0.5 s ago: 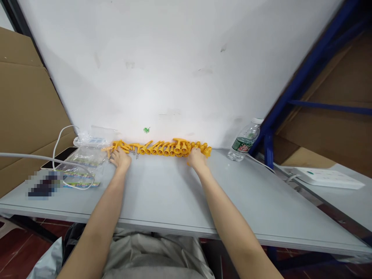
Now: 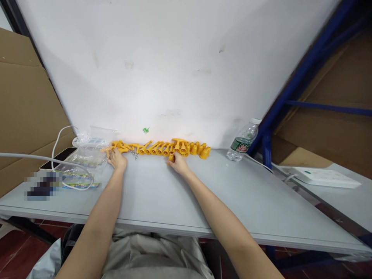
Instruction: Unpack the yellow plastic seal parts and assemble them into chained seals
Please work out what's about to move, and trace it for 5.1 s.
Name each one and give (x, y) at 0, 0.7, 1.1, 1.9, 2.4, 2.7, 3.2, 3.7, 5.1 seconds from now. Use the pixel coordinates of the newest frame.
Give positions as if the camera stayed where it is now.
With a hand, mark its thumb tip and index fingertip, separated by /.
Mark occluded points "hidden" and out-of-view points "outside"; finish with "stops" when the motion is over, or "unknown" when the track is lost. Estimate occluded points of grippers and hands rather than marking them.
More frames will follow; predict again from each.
yellow T-handle screw: (120, 150) (133, 146) (136, 147) (149, 150) (152, 153) stops
yellow plastic sleeve: (171, 157) (165, 158) (159, 157) (165, 152) (166, 152) (167, 153) (164, 151) stops
left hand: (120, 156)/(118, 148) (139, 145)/(136, 147) (141, 146)/(139, 145) (146, 146)/(149, 149) (154, 157)/(154, 149) (155, 158)/(155, 152) (154, 154)/(153, 151) stops
right hand: (168, 161)/(171, 158) (168, 162)/(164, 156) (161, 161)/(158, 156) (164, 156)/(163, 149) (167, 154)/(167, 148) (173, 146)/(172, 159) (169, 151)/(168, 148) (168, 150)/(167, 148) (169, 146)/(168, 153)

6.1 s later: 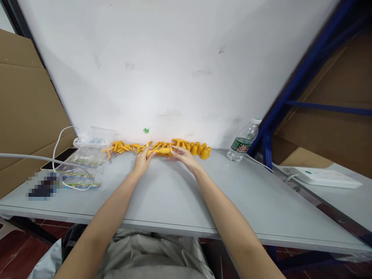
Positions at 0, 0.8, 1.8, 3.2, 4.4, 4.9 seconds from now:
yellow T-handle screw: (152, 153) (152, 153) (152, 152) (179, 143) stops
yellow plastic sleeve: (164, 151) (165, 152) (165, 152) (177, 150) stops
left hand: (153, 152)/(153, 150) (154, 152)/(154, 151) (155, 152)/(154, 147) (153, 154)/(155, 150) (138, 153)/(137, 149) (138, 151)/(142, 150)
right hand: (169, 150)/(168, 146) (169, 147)/(172, 154) (169, 146)/(167, 150) (201, 152)/(207, 144) (199, 156)/(203, 154) (199, 155)/(201, 156)

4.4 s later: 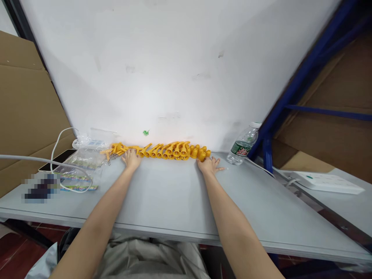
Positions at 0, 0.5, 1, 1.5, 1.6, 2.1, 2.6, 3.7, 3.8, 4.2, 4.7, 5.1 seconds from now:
yellow T-handle screw: (134, 149) (135, 148) (141, 145) (133, 143) (135, 144) (140, 151) (147, 150) (153, 154) stops
yellow plastic sleeve: hidden hidden hidden (203, 152) (199, 150) (164, 157) (165, 155) stops
left hand: (137, 155)/(137, 151) (138, 153)/(142, 151) (139, 154)/(144, 150) (138, 145)/(132, 142) (140, 146)/(133, 145) (144, 146)/(144, 148) (149, 147)/(151, 146) (153, 157)/(155, 150) (153, 157)/(155, 150) stops
right hand: (198, 159)/(203, 157) (199, 158)/(201, 159) (198, 158)/(199, 159) (198, 153)/(201, 152) (194, 151)/(197, 150) (166, 160)/(163, 153) (166, 158)/(163, 151) (172, 148)/(172, 159) (173, 146)/(171, 158) (170, 152)/(168, 148) (169, 153)/(168, 150) (170, 148)/(173, 158)

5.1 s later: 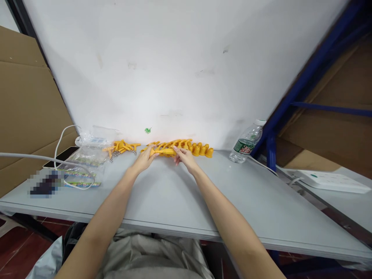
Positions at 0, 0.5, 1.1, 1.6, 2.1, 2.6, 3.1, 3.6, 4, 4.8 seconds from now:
yellow T-handle screw: (155, 152) (154, 151) (154, 152) (155, 153) (154, 151) (169, 136) (171, 140) (174, 143) stops
yellow plastic sleeve: hidden hidden hidden hidden hidden (209, 153) (209, 153) (210, 152) (208, 152) (199, 139)
left hand: (157, 153)/(156, 147) (156, 152)/(155, 146) (156, 153)/(157, 146) (157, 153)/(157, 146) (158, 154)/(153, 142) (159, 156)/(157, 144) (158, 157)/(157, 146) (160, 160)/(159, 151) (159, 161)/(159, 154) (125, 152)/(127, 145)
right hand: (173, 146)/(175, 156) (171, 150)/(170, 147) (170, 150)/(169, 150) (170, 146)/(172, 154) (169, 148)/(171, 150) (168, 149)/(164, 143) (165, 149)/(165, 140) (208, 157)/(206, 156) (205, 156)/(203, 156) (194, 142)/(198, 136)

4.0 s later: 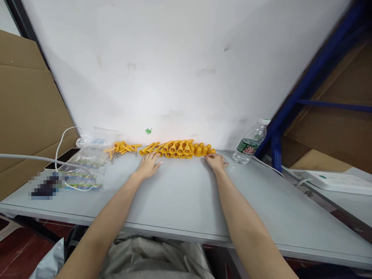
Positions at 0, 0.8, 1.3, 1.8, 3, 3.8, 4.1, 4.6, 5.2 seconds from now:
yellow T-handle screw: hidden (121, 145) (123, 144) (131, 140) (148, 153) (147, 153) (148, 153) (154, 156) (154, 155)
yellow plastic sleeve: (210, 153) (201, 140) (177, 147) (170, 150) (168, 154) stops
left hand: (161, 163)/(160, 155) (126, 154)/(128, 146) (125, 148)/(127, 146) (130, 143)/(136, 144) (142, 155)/(144, 150) (142, 155)/(144, 149) (144, 156)/(146, 150) (152, 159)/(154, 154) (153, 158)/(155, 154)
right hand: (208, 157)/(205, 157) (196, 143)/(200, 137) (174, 151)/(181, 147) (170, 155)/(174, 149) (169, 157)/(169, 150) (169, 157)/(169, 149) (168, 157)/(168, 149) (173, 148)/(176, 163) (171, 148)/(176, 160)

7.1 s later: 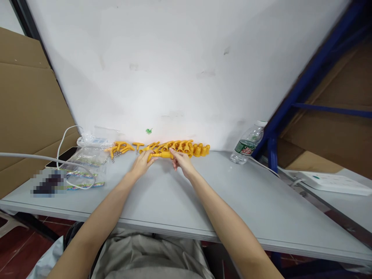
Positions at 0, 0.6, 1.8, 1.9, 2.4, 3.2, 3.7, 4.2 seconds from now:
yellow T-handle screw: (152, 155) (153, 154) (164, 143) (164, 143) (167, 143) stops
yellow plastic sleeve: (166, 154) (164, 154) (159, 148) (159, 148) (164, 150) stops
yellow plastic sleeve: hidden hidden hidden hidden hidden (195, 151) (196, 148) (168, 159)
left hand: (155, 158)/(154, 154) (155, 158)/(153, 153) (152, 156)/(152, 150) (152, 156)/(153, 151) (152, 157)/(153, 152) (153, 160)/(154, 156) (141, 158)/(143, 152) (138, 158)/(140, 152)
right hand: (168, 147)/(175, 159) (168, 150)/(166, 155) (158, 150)/(156, 145) (157, 151)/(156, 145) (186, 143)/(188, 133) (194, 153)/(192, 151) (190, 148)/(193, 142) (165, 162)/(167, 160)

